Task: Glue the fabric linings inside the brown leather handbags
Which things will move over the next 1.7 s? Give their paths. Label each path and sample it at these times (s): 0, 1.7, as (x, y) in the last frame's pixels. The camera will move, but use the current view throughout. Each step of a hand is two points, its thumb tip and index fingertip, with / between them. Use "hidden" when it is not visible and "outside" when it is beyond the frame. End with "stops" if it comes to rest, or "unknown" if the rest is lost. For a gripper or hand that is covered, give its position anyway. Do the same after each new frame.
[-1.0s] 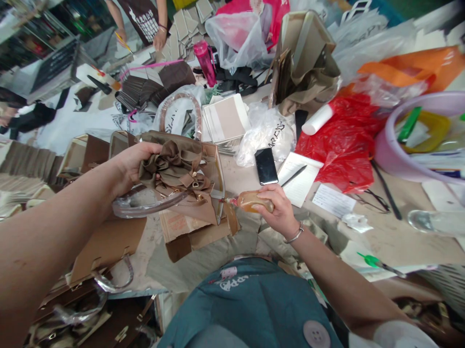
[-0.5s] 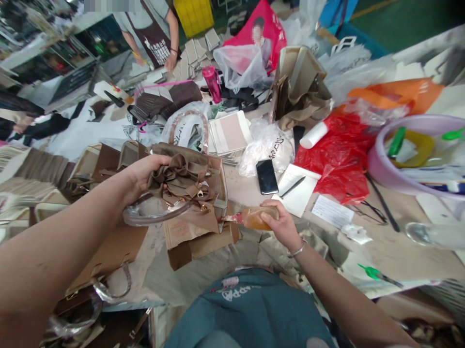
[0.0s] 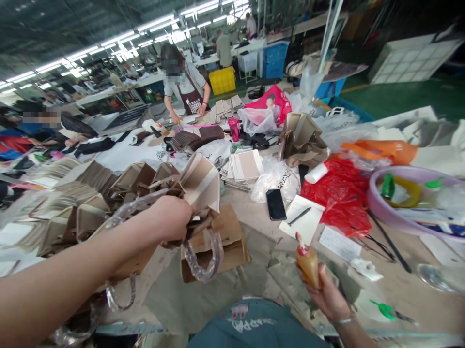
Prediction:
amber glue squeeze bottle: (308, 265) (310, 310)
right hand: (321, 264)/(303, 261) (224, 254)/(228, 254)

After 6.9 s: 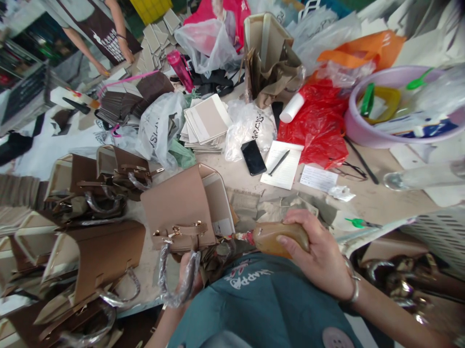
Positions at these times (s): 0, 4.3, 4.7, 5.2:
amber glue squeeze bottle: (278, 238) (255, 193) (257, 199) (256, 203)
right hand: (282, 234)/(286, 226) (259, 193)/(262, 185) (262, 197)/(264, 190) (261, 196)/(262, 193)

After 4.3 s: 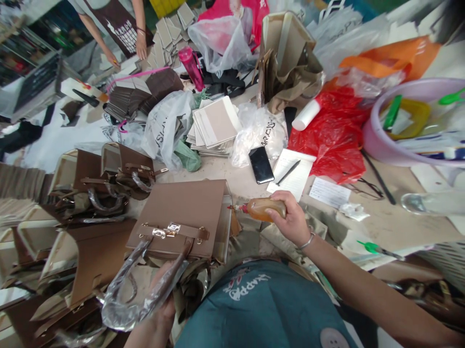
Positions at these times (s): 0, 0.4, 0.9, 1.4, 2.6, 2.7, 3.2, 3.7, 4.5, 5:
brown leather handbag with fabric lining: hidden hidden hidden (171, 230) (181, 193) (180, 192) (183, 187) (184, 182) (181, 176) (180, 172)
amber glue squeeze bottle: (264, 209) (265, 216) (264, 219) (258, 211) (259, 211) (256, 216) (259, 199) (260, 195) (267, 158) (266, 156)
right hand: (268, 210)/(272, 202) (271, 214)/(274, 206) (269, 212)/(270, 208) (262, 207)/(266, 201) (265, 221)/(265, 211) (263, 223)/(263, 213) (264, 204)/(267, 195) (264, 199)/(268, 189) (271, 174)/(283, 155) (268, 172)/(279, 153)

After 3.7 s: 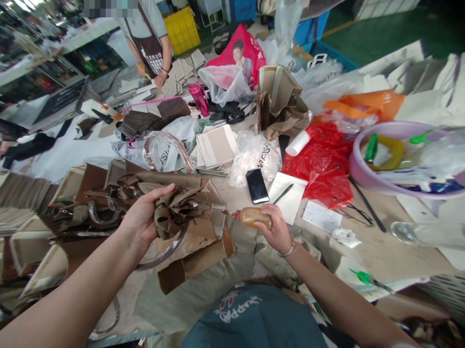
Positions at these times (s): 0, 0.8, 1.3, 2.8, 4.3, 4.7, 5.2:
brown leather handbag with fabric lining: (183, 203) (180, 197) stops
amber glue squeeze bottle: (254, 217) (256, 189) (256, 186) (256, 199) (252, 206) stops
left hand: (174, 191)/(180, 190) (176, 185)/(182, 186) (177, 183)/(185, 183) (178, 181)/(185, 181) (181, 180)/(188, 181) (180, 180)/(187, 181) (178, 183)/(186, 182)
right hand: (257, 221)/(260, 212) (259, 203)/(269, 187) (257, 199)/(266, 185) (258, 208)/(264, 196) (253, 213)/(256, 203) stops

